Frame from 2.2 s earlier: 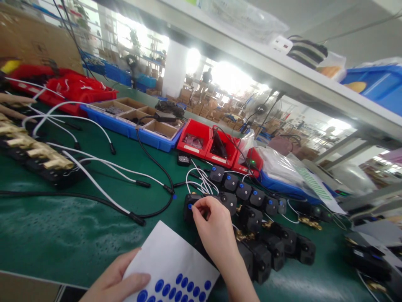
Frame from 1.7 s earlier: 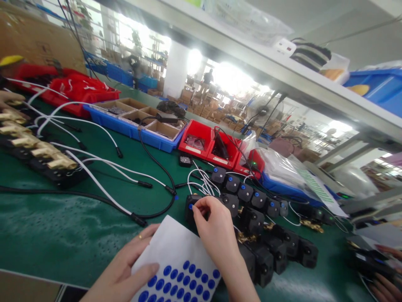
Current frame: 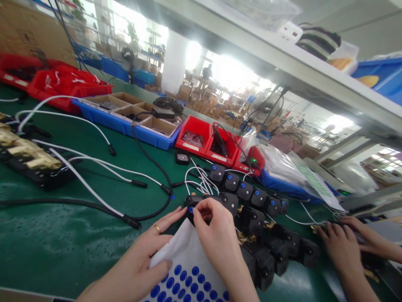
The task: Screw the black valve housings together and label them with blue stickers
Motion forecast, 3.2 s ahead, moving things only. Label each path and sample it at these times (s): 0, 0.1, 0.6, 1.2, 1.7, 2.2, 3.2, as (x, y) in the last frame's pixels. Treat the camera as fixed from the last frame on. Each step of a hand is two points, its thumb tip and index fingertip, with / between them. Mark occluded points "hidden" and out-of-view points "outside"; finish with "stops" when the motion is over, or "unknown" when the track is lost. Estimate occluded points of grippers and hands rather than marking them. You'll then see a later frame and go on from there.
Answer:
white sheet of blue stickers: (185, 268) (185, 269) (185, 269) (164, 277) (177, 276) (182, 265) (191, 263)
left hand: (174, 260)/(187, 258) (174, 260)/(188, 257) (176, 261)/(190, 257) (167, 264)/(171, 245) (171, 272)/(180, 261) (179, 264)/(185, 257) (175, 253)/(179, 244)
right hand: (197, 211)/(195, 215) (198, 212)/(195, 215) (197, 211)/(195, 215) (189, 269)/(181, 274) (188, 280)/(174, 294) (193, 275)/(184, 289) (217, 209)/(215, 213)

